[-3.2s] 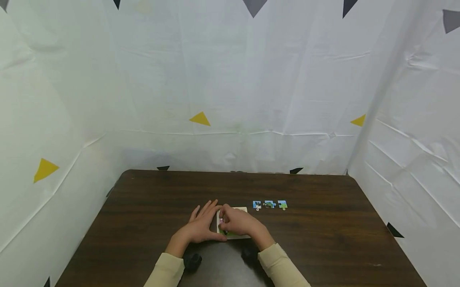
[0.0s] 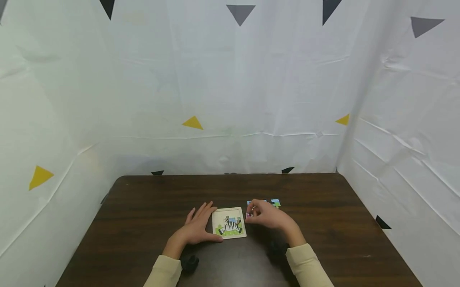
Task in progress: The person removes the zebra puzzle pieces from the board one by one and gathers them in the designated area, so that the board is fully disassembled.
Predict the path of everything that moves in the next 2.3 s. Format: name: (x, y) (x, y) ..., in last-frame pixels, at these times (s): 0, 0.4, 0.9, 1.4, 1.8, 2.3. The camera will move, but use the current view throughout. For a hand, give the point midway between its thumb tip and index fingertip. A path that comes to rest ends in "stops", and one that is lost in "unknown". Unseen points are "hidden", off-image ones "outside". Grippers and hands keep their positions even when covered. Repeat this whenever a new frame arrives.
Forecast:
right hand: (248, 214) (253, 213) (257, 216) (256, 214) (256, 210) (234, 217)

